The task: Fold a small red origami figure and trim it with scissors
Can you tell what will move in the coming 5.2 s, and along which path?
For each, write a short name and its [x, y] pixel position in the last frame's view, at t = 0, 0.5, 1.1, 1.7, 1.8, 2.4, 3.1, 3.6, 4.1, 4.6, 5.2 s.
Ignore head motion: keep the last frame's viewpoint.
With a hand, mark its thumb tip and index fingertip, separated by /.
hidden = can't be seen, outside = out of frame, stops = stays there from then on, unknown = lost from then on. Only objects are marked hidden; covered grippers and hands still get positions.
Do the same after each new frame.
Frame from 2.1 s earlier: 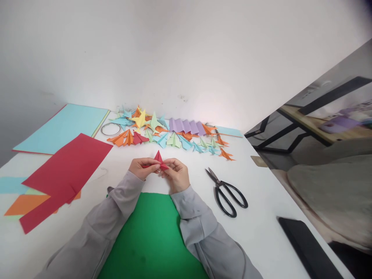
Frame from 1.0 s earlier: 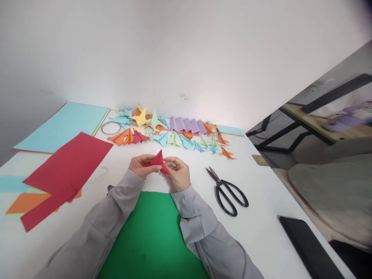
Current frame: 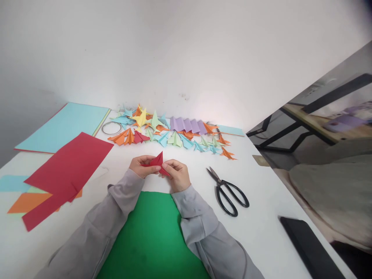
left hand: [163, 167]/[160, 160] [164, 166]/[161, 160] [161, 163]/[158, 160] [161, 162]/[157, 160] [161, 163]/[158, 161] [166, 170]/[162, 165] [167, 173]/[163, 168] [166, 168]/[163, 166] [164, 169]/[161, 164] [164, 167]/[161, 163] [161, 163]/[158, 161]
right hand: [162, 164]/[162, 166] [163, 163]/[164, 166] [161, 164]/[161, 165] [161, 164]/[161, 165] [159, 165]/[161, 165] [161, 163]/[163, 168] [163, 163]/[165, 170] [167, 159]/[165, 171] [160, 163]/[165, 172] [161, 163]/[164, 174] [156, 167]/[160, 176]

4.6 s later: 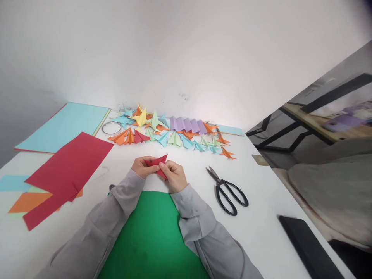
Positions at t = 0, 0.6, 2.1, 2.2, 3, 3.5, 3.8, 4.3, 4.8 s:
small red origami figure: [160, 164] [159, 161] [157, 159] [157, 159] [155, 159] [156, 161] [158, 164] [161, 165] [163, 162]
left hand: [164, 167]/[161, 163] [161, 163]/[158, 161] [160, 158]/[155, 158] [160, 158]/[156, 159] [160, 160]/[156, 159] [163, 161]/[157, 162] [164, 165]/[159, 162] [165, 168]/[160, 159] [167, 171]/[159, 158]
right hand: [161, 162]/[164, 173] [156, 167]/[160, 175] [159, 166]/[162, 161] [159, 166]/[161, 162] [161, 165]/[162, 163] [160, 164]/[163, 164] [161, 163]/[161, 166] [162, 162]/[162, 165] [166, 159]/[166, 161]

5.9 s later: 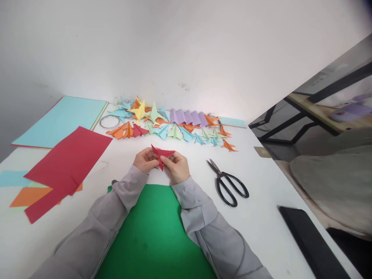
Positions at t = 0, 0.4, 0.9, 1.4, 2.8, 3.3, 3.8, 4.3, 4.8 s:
small red origami figure: [162, 155] [164, 153] [164, 153] [165, 153] [158, 153] [157, 154] [155, 153] stops
left hand: [161, 163]/[160, 151] [166, 163]/[160, 151] [166, 164]/[161, 153] [166, 162]/[161, 154] [161, 156]/[159, 155] stops

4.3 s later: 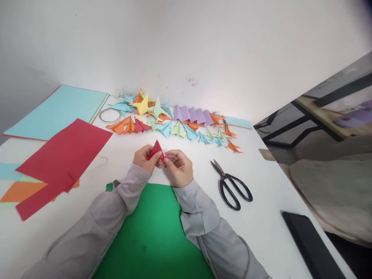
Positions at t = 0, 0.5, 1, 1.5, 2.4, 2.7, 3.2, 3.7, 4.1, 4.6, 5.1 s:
left hand: [164, 152]/[160, 154] [164, 153]/[159, 155] [164, 155]/[159, 157] [165, 152]/[159, 156] [166, 156]/[159, 156] [165, 154]/[158, 154] [166, 155]/[160, 156] [166, 155]/[159, 156] [167, 157]/[160, 157] stops

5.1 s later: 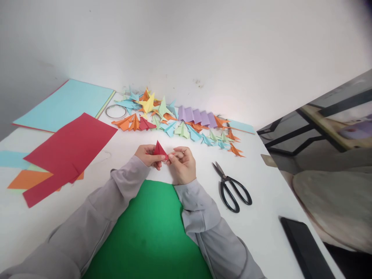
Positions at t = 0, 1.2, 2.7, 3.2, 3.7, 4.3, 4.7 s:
small red origami figure: [160, 151] [161, 149] [161, 153] [165, 151] [170, 148] [173, 148] [174, 147]
right hand: [169, 154]/[175, 151] [170, 152]/[170, 158] [171, 150]/[171, 163] [169, 152]/[169, 158] stops

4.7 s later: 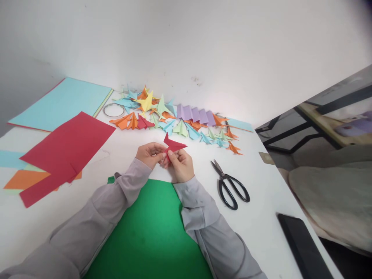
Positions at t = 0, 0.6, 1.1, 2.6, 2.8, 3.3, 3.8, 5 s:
small red origami figure: [173, 146] [175, 144] [173, 145] [169, 149] [175, 147] [176, 146] [175, 145] [167, 151]

